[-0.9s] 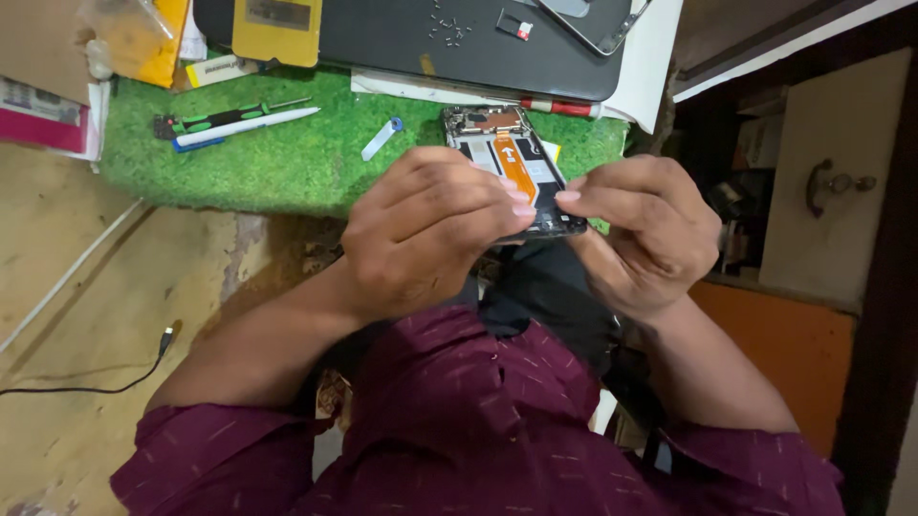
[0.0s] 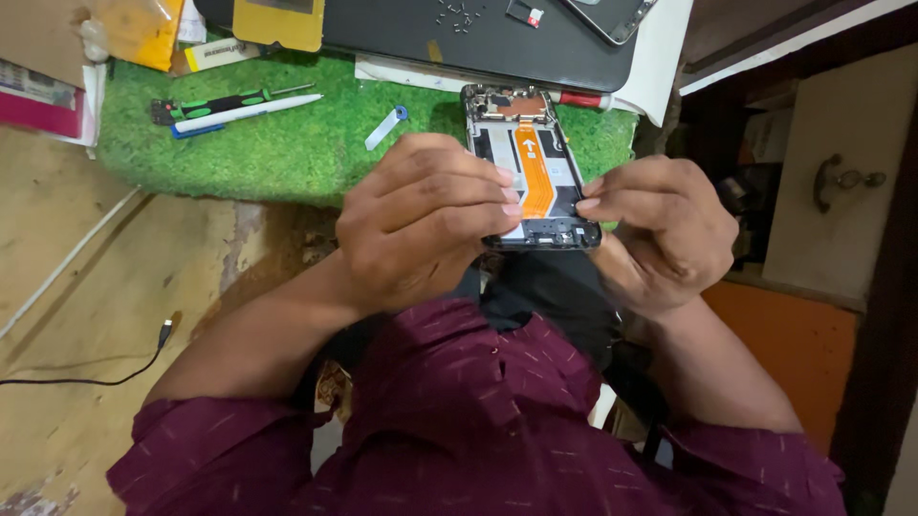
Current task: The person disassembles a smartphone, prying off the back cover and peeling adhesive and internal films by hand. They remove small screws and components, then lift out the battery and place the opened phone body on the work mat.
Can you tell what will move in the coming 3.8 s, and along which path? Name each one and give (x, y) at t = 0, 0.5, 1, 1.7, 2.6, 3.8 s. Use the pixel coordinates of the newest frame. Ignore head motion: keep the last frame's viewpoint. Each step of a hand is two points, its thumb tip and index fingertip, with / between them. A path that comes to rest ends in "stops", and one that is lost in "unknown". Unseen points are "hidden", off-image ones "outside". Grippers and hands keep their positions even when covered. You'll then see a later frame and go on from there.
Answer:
opened smartphone body with orange flex cable: (529, 161) (535, 171) (534, 179) (538, 180) (534, 173) (601, 80)
left hand: (506, 211)/(506, 214) (516, 226)/(509, 226) (511, 231)/(512, 228) (531, 248)/(545, 235) (520, 250)/(544, 237) (531, 204)/(533, 199)
right hand: (578, 215)/(595, 198) (592, 225)/(596, 212) (585, 232)/(585, 219) (574, 228)/(609, 214) (577, 252)/(590, 226) (635, 169)/(665, 135)

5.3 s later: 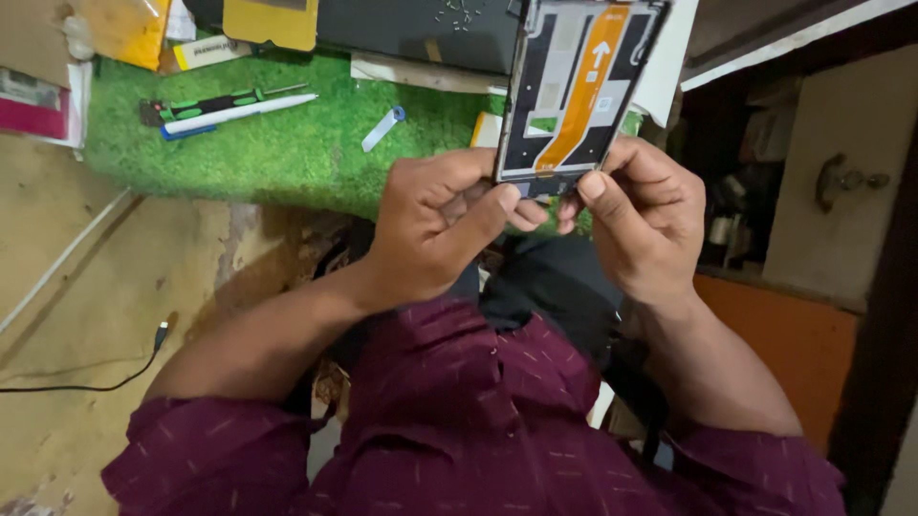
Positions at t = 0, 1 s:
opened smartphone body with orange flex cable: (591, 67) (475, 144)
left hand: (508, 192)/(536, 174) (435, 144)/(387, 88)
right hand: (591, 180)/(578, 174) (562, 136)/(560, 111)

